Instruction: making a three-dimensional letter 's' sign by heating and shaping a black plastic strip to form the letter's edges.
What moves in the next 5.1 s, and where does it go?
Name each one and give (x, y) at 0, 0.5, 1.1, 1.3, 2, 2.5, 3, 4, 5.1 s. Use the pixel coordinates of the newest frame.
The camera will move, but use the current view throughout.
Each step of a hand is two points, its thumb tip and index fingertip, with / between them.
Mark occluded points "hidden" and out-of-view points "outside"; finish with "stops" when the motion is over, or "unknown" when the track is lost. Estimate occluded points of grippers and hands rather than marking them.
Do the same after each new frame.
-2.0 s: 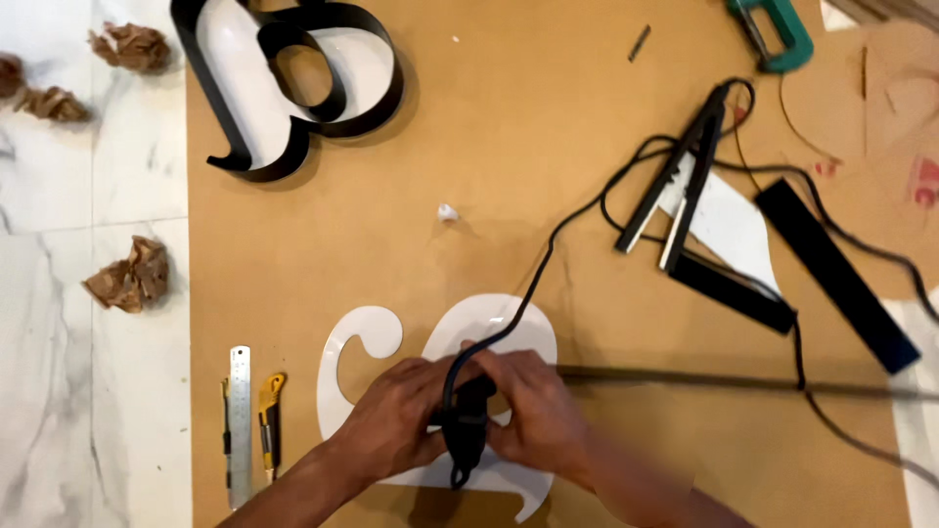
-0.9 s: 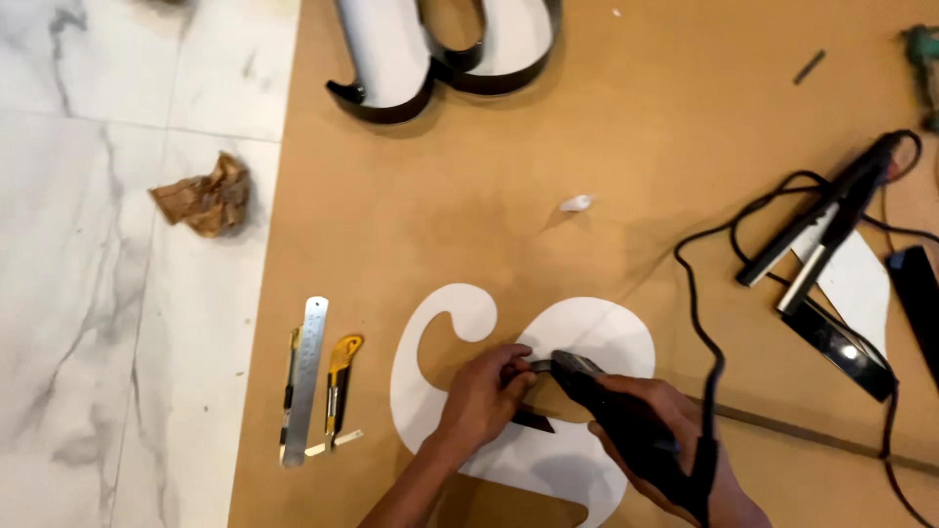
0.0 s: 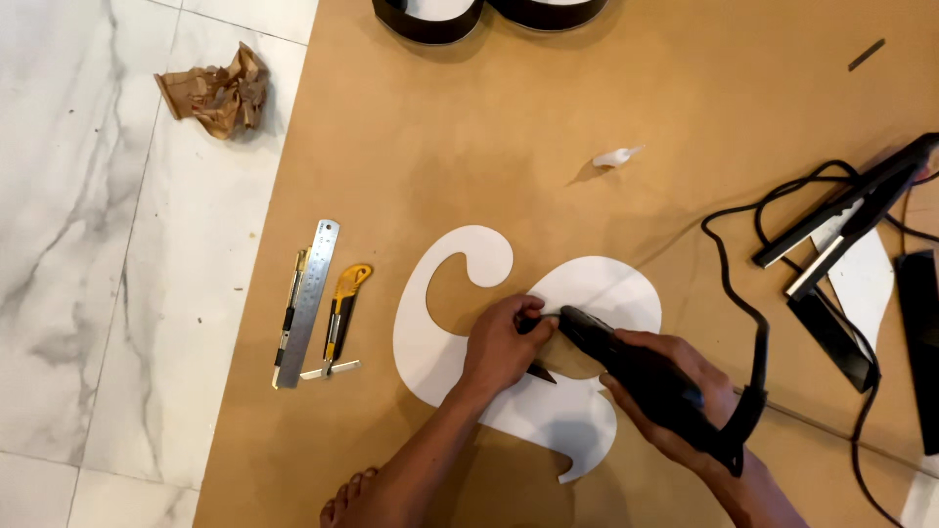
black hair straightener with thick cord sleeve: (646, 381) (643, 386) (654, 390) (653, 384) (631, 363) (661, 376) (666, 382) (673, 371) (664, 385)
long black plastic strip: (770, 406) (767, 405) (728, 376) (750, 371) (775, 404) (790, 423) (772, 407) (785, 394) (737, 368)
left hand: (552, 321)/(543, 308) (546, 324)/(541, 311) (516, 357)/(516, 341) (431, 423)/(433, 428) (411, 509)/(385, 471) (439, 486)/(433, 470) (536, 366)/(531, 355) (553, 333)/(551, 323) (549, 339)/(555, 311)
right hand: (608, 381)/(624, 337) (609, 387)/(627, 339) (615, 385)/(635, 339) (617, 383)/(637, 338) (641, 384)/(642, 333) (639, 385)/(652, 340) (635, 392)/(646, 340) (634, 371)/(648, 327) (621, 388)/(643, 340)

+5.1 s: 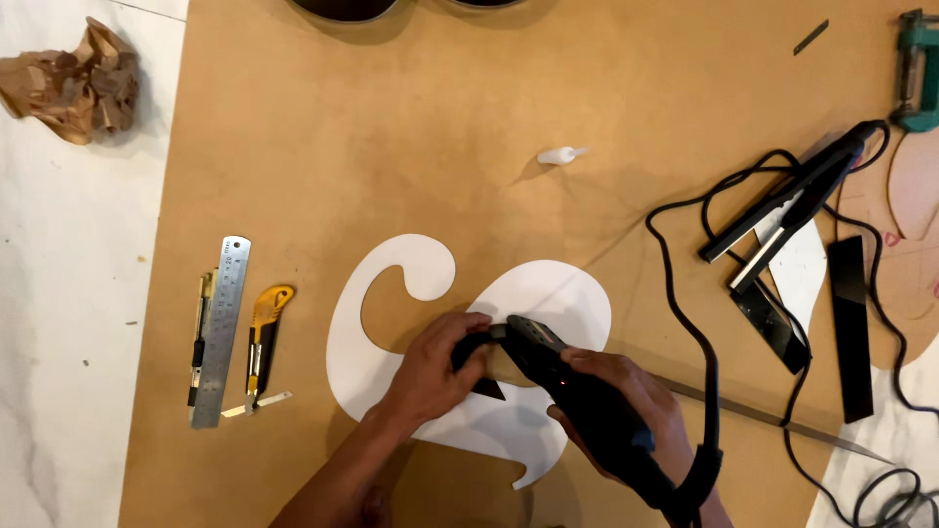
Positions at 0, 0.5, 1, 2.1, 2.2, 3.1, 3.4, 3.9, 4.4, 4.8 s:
long black plastic strip: (668, 384) (675, 391) (677, 399) stops
left hand: (484, 353)/(489, 322) (480, 346)/(485, 325) (465, 352)/(468, 336) (467, 385)/(448, 344) (466, 384)/(447, 343) (477, 367)/(458, 317) (472, 356)/(451, 309) (476, 346)/(464, 311) (482, 343)/(474, 311) (481, 341)/(475, 329)

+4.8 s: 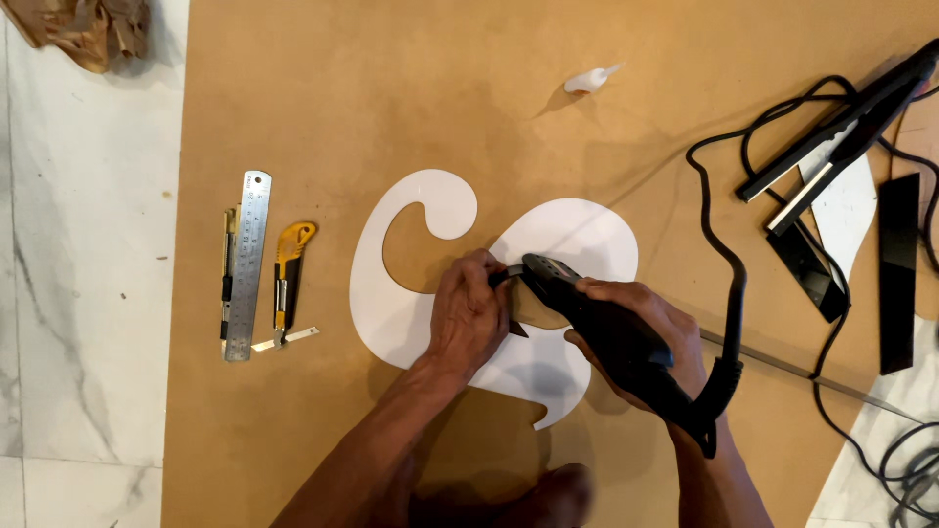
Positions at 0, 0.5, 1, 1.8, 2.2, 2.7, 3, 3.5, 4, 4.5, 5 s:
long black plastic strip: (710, 336) (706, 331) (711, 331) (740, 363) (735, 360) (734, 351) (736, 351) (730, 350) stops
left hand: (504, 280)/(497, 268) (489, 308)/(476, 252) (492, 371)/(471, 310) stops

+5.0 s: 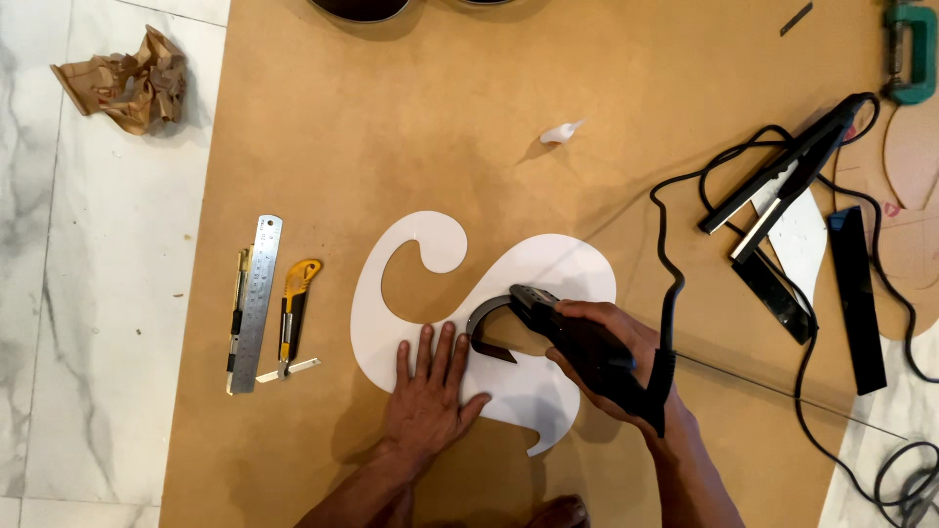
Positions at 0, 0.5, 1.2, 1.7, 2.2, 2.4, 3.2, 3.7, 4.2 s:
black hair straightener with thick cord sleeve: (590, 351) (587, 347) (587, 349) (587, 347) (588, 348) (589, 349) (606, 355) (620, 359) (616, 364)
long black plastic strip: (685, 356) (682, 356) (681, 358) (681, 357) (681, 356) (682, 357) (711, 367) (700, 353) (690, 352)
left hand: (488, 393)/(464, 336) (488, 394)/(464, 336) (488, 394)/(464, 336) (488, 394)/(463, 336) (488, 394)/(464, 336) (488, 393)/(464, 336) (488, 394)/(464, 336) (488, 392)/(464, 335) (500, 329)/(492, 294)
right hand: (550, 355)/(563, 312) (551, 355)/(562, 310) (551, 356)/(561, 310) (552, 355)/(562, 309) (552, 356)/(561, 310) (551, 357)/(561, 310) (561, 364)/(575, 312) (575, 359)/(592, 315) (569, 359)/(592, 319)

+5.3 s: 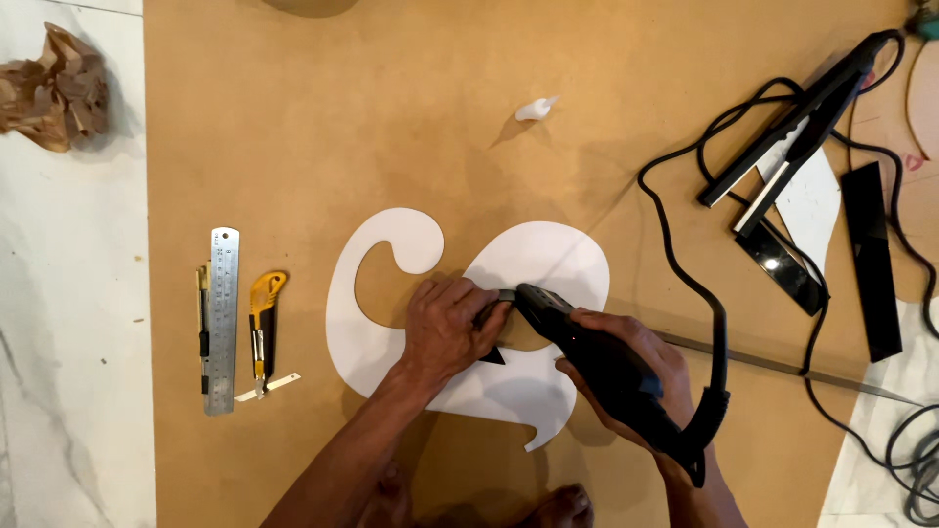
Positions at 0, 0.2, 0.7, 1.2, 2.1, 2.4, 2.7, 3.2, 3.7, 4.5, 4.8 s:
black hair straightener with thick cord sleeve: (609, 374) (618, 376) (628, 381) (647, 383) (654, 383) (646, 386) (636, 385) (626, 394) (590, 376) (588, 373) (598, 372)
long black plastic strip: (675, 340) (677, 340) (674, 338) (685, 339) (705, 352) (689, 342) (665, 332) (737, 361) (713, 358) (710, 370) (720, 376)
white curly letter cutout: (455, 326) (455, 326) (455, 326) (455, 326) (455, 326) (449, 352) (445, 351) (463, 354) (464, 344) stops
left hand: (505, 300)/(492, 300) (503, 301)/(493, 299) (503, 300)/(492, 300) (502, 301)/(491, 301) (502, 302)/(491, 302) (490, 321)/(479, 324) (485, 333)/(476, 329) (595, 377)/(609, 335) (558, 375)/(611, 345) (566, 367)/(612, 336) (579, 369)/(617, 337)
right hand: (559, 368)/(581, 322) (570, 370)/(591, 325) (575, 369)/(596, 326) (591, 373)/(615, 331) (606, 375)/(628, 333) (597, 380)/(618, 337) (592, 383)/(607, 337) (616, 393)/(619, 343) (771, 378)/(779, 329) (826, 410)/(820, 390) (859, 392)/(861, 390)

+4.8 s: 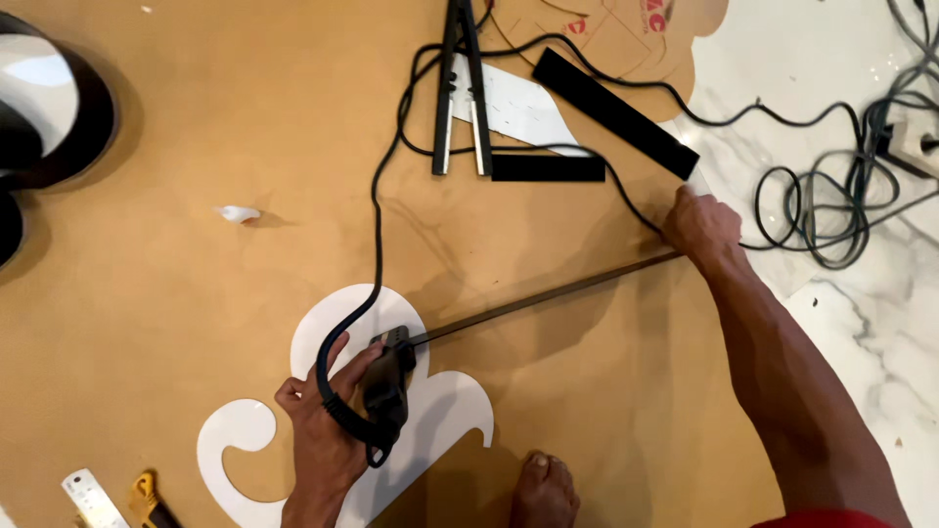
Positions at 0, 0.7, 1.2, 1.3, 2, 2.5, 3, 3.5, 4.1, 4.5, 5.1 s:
long black plastic strip: (491, 312) (495, 309) (492, 307) (488, 306) (476, 309) (478, 306) (473, 303) (447, 322) (462, 325) (447, 333) (414, 309)
black hair straightener with open silver plates: (461, 76) (461, 76) (461, 76) (461, 76) (472, 79) (474, 30) (469, 21) stops
left hand: (372, 391)/(379, 348) (372, 401)/(383, 356) (368, 399)/(380, 356) (366, 400)/(378, 356) (361, 401)/(376, 355) (363, 394)/(372, 348) (361, 397)/(370, 353) (362, 395)/(374, 351) (327, 415)/(298, 380) (308, 408)/(307, 376) (310, 392)/(307, 371)
right hand: (668, 223)/(676, 218) (720, 138)/(730, 131) (698, 62)/(700, 38) (672, 67)/(672, 55) (508, 74)/(451, 40) (453, 43)/outside (569, 192)/(569, 195) (466, 329)/(441, 300) (368, 424)/(338, 371) (368, 424)/(341, 375) (363, 403)/(338, 359)

